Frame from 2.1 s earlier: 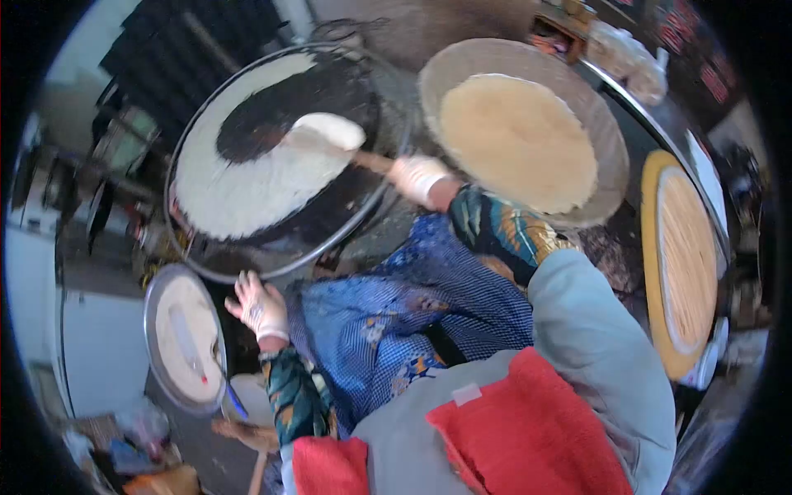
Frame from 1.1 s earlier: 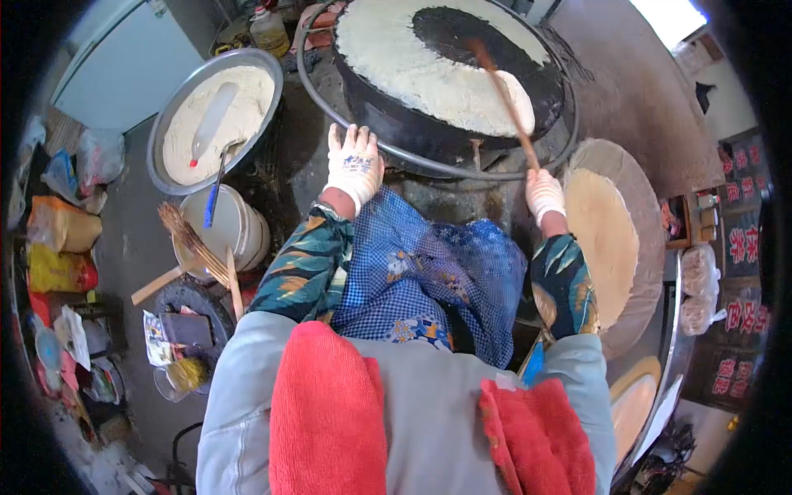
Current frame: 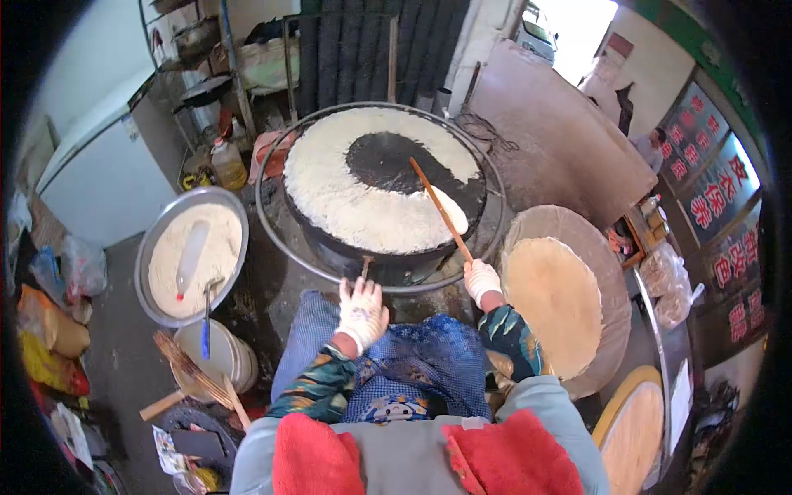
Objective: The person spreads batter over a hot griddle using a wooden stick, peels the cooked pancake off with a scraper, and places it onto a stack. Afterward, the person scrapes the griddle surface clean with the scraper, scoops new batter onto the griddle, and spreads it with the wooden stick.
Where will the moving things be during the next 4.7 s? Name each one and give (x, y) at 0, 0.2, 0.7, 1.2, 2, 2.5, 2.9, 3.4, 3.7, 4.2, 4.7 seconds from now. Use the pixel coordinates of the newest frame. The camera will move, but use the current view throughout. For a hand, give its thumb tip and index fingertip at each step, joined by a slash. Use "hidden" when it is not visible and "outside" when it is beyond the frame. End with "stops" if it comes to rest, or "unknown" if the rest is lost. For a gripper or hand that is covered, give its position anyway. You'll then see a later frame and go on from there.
long wooden spreading stick: (442, 212) (430, 219) (422, 207) (440, 216) (444, 211) (438, 239) (446, 224) (413, 216) (427, 275) (412, 214) (397, 235)
round rotating griddle with metal ring: (384, 181) (386, 179) (384, 183) (384, 188) (397, 183) (408, 185) (407, 186) (395, 185) (388, 185) (379, 182) (368, 186)
left hand: (380, 309)/(373, 285) (377, 318)/(371, 287) (361, 313)/(357, 285) (347, 305)/(342, 281) (312, 282)/(305, 262) (367, 299)/(359, 277) (361, 305)/(357, 280) (326, 288)/(323, 268) (334, 290)/(328, 266) (348, 296)/(343, 275) (328, 289)/(324, 268)
right hand: (465, 265)/(472, 271) (461, 268)/(469, 273) (456, 264)/(465, 269) (469, 268)/(477, 275) (464, 270)/(468, 276) (458, 282)/(462, 287) (466, 279)/(468, 282) (452, 272)/(459, 276) (476, 328)/(484, 329) (454, 264)/(465, 268) (460, 273)/(470, 273)

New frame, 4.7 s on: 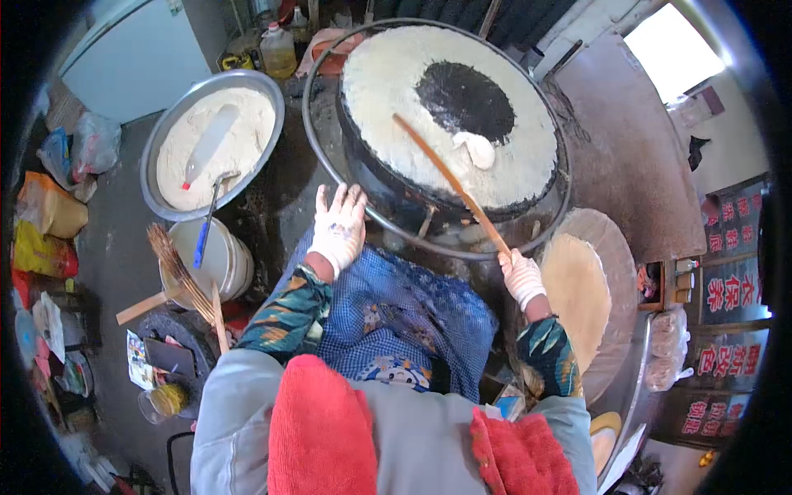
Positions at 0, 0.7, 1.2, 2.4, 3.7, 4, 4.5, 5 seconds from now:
long wooden spreading stick: (454, 183) (441, 182) (498, 160) (457, 176) (495, 159) (511, 161) (515, 163) (490, 172)
round rotating griddle with metal ring: (445, 120) (449, 124) (451, 121) (448, 134) (480, 120) (478, 121) (467, 122) (470, 121)
left hand: (359, 222)/(362, 196) (362, 209)/(359, 180) (378, 244)/(382, 213) (389, 246)/(388, 218) (407, 265)/(408, 233) (366, 239)/(368, 207) (320, 179)/(320, 150) (385, 240)/(385, 212)
right hand: (506, 252)/(515, 255) (497, 253)/(506, 257) (520, 229)/(527, 238) (507, 243)/(517, 251) (521, 237)/(527, 243) (528, 231)/(532, 239) (531, 229)/(534, 238) (525, 239)/(531, 246)

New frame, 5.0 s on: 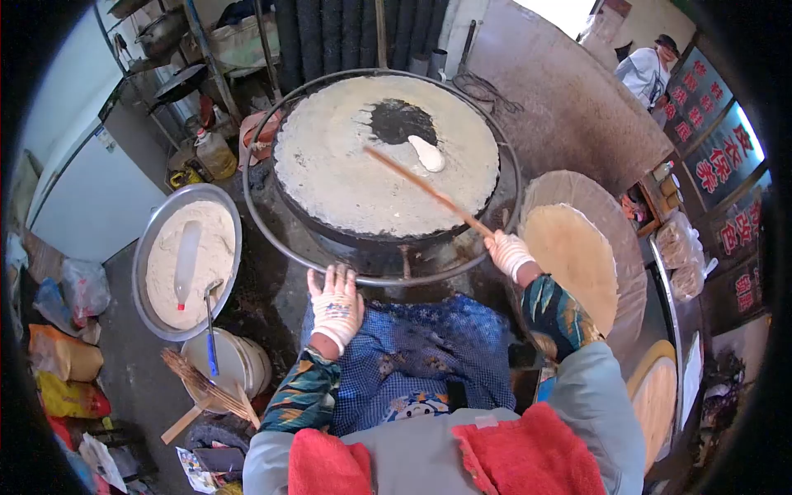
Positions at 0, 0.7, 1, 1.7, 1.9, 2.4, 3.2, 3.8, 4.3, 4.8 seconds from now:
long wooden spreading stick: (431, 192) (453, 181) (457, 182) (453, 174) (448, 179) (426, 179) (453, 187) (436, 171) (448, 197) (425, 191)
round rotating griddle with metal ring: (386, 158) (391, 159) (411, 157) (401, 160) (396, 161) (396, 161) (405, 161) (387, 159) (381, 163) (379, 160)
left hand: (359, 296)/(349, 272) (277, 249)/(274, 229) (355, 292)/(351, 267) (295, 282)/(290, 251) (280, 272)/(276, 241) (358, 300)/(348, 274) (378, 297)/(375, 271) (334, 280)/(329, 272) (283, 248)/(281, 249) (418, 308)/(411, 284)
right hand: (489, 236)/(498, 239) (496, 234)/(501, 242) (492, 231)/(496, 234) (484, 226)/(491, 234) (479, 233)/(486, 238) (481, 228)/(489, 233) (484, 239)/(490, 244) (484, 218)/(486, 228) (461, 268)/(460, 252) (446, 246)/(444, 234)

